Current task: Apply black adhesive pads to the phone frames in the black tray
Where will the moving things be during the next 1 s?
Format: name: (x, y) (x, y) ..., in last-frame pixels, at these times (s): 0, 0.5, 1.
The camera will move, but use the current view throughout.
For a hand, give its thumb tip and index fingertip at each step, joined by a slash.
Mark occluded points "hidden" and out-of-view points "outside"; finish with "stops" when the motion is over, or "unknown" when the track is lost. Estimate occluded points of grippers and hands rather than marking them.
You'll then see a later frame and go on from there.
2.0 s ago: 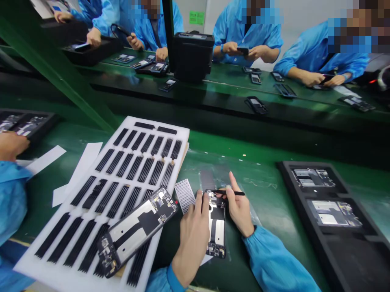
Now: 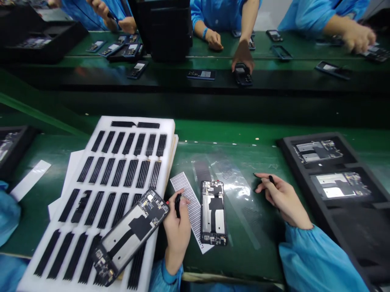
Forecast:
black tweezers: (271, 182) (251, 205) (229, 211)
right hand: (260, 176)/(256, 175) (240, 202)/(242, 207) (224, 213)/(227, 218)

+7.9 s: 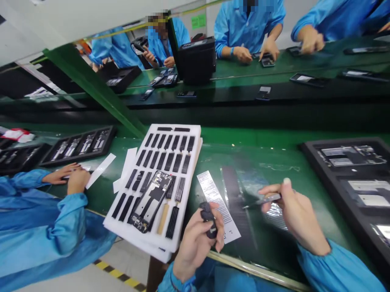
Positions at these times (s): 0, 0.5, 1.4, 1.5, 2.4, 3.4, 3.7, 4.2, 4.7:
black tweezers: (263, 201) (274, 180) (247, 160) (251, 158) (272, 194) (256, 215) (250, 226) (250, 226) (285, 193)
small black plastic part: (208, 220) (211, 212) hidden hidden (229, 197) hidden hidden hidden hidden
left hand: (211, 222)/(217, 210) (216, 210)/(223, 202) (219, 184)/(230, 169) (221, 181)/(229, 168) (233, 193)/(241, 188) (205, 237)/(221, 220) (215, 242)/(226, 228) (213, 243)/(225, 228) (232, 214)/(245, 201)
right hand: (283, 178)/(261, 193) (270, 171)/(264, 179) (248, 154)/(242, 158) (255, 153)/(246, 156) (273, 187)/(258, 184) (250, 211)/(245, 215) (248, 225)/(240, 225) (249, 223)/(242, 224) (286, 187)/(279, 192)

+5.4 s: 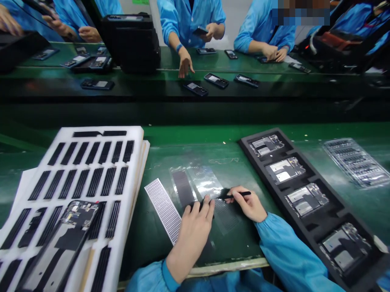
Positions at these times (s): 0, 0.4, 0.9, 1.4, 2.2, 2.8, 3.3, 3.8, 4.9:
black tweezers: (235, 195) (242, 197) (257, 221) (276, 236) (368, 263) hidden hidden hidden (353, 252)
small black plastic part: hidden (204, 208) (223, 221) (232, 225) (289, 195) (291, 195) hidden hidden (249, 187)
black foam tray: (299, 187) (299, 187) (299, 187) (299, 187) (307, 184) (302, 181) (302, 181) (302, 181) (261, 185)
left hand: (199, 217)/(212, 201) (207, 210)/(212, 202) (228, 224)/(235, 223) (236, 226)/(242, 227) (289, 198)/(293, 194) (291, 200)/(296, 198) (298, 202)/(295, 198) (283, 192)/(291, 177) (253, 195)/(246, 199)
right hand: (234, 192)/(229, 197) (245, 193)/(234, 192) (258, 216)/(244, 214) (280, 234)/(267, 234) (362, 258)/(338, 241) (308, 209)/(310, 211) (297, 206)/(307, 208) (293, 206)/(305, 208) (342, 239)/(339, 246)

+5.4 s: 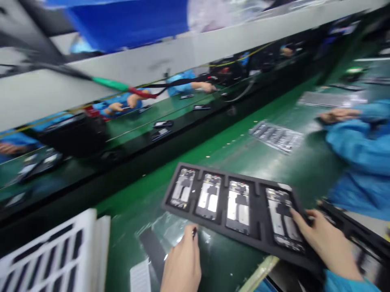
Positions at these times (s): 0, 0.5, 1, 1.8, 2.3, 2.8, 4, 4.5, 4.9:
black tweezers: (307, 219) (253, 227) (188, 236) (148, 225) (147, 259) (147, 264) (175, 223) (174, 222) (153, 257)
small black plastic part: (194, 233) (167, 267) outside outside outside outside hidden (106, 287) (126, 287)
black foam tray: (225, 204) (221, 202) (214, 199) stops
white foam trays of black parts: (52, 260) (52, 260) (52, 260) (52, 260) (52, 260) (52, 260) outside outside outside
white sheet of adhesive dots: (140, 278) outside outside stops
left hand: (190, 239)/(196, 234) outside outside (138, 271)/(146, 241) outside/(123, 275) outside/(125, 278) (121, 276)/(121, 248) (108, 291)/(111, 273) (129, 282)/(140, 263)

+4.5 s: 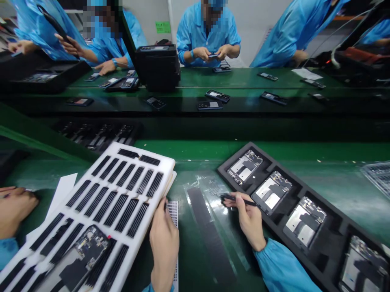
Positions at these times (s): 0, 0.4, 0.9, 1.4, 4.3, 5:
black tweezers: (238, 200) (242, 226) (242, 230) (248, 238) (169, 167) (208, 206)
small black plastic part: (165, 206) (203, 228) (208, 231) (212, 238) hidden hidden
white foam trays of black parts: (97, 223) (90, 238) (90, 238) (90, 238) (83, 243) (93, 237)
left hand: (168, 211)/(168, 199) (211, 228)/(215, 217) (214, 231)/(220, 222) (214, 237)/(223, 229) outside unknown
right hand: (239, 197)/(231, 196) (240, 221)/(229, 223) (240, 224)/(229, 226) (243, 236)/(233, 240) (155, 167)/(159, 174) (214, 184)/(207, 198)

